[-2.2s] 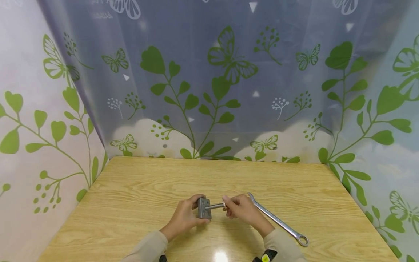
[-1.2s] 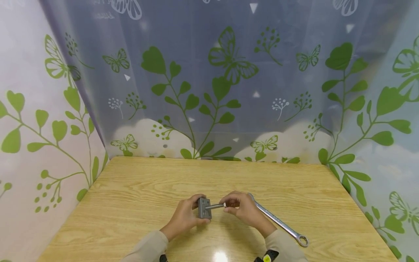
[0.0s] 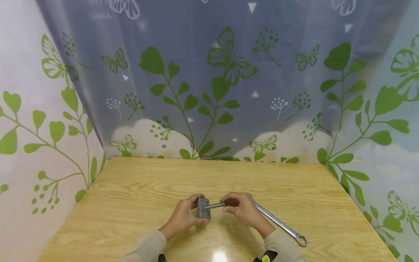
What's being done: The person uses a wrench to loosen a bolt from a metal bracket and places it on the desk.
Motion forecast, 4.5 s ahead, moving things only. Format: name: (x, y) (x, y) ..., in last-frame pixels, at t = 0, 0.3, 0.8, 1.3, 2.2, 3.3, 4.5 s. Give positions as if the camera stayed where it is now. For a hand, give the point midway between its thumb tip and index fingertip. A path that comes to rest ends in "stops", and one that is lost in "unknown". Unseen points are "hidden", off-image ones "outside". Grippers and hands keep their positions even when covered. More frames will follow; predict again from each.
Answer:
gray square metal bracket: (204, 208) (203, 209) (204, 208) (203, 207) (203, 207) (190, 211) (200, 214)
silver metal bolt: (215, 206) (215, 207) (216, 206) (215, 204) (214, 207) (227, 212) (227, 209)
left hand: (207, 205) (206, 205) (207, 204) (206, 204) (206, 204) (194, 205) (200, 212)
right hand: (221, 202) (220, 202) (224, 201) (221, 200) (221, 202) (232, 204) (229, 214)

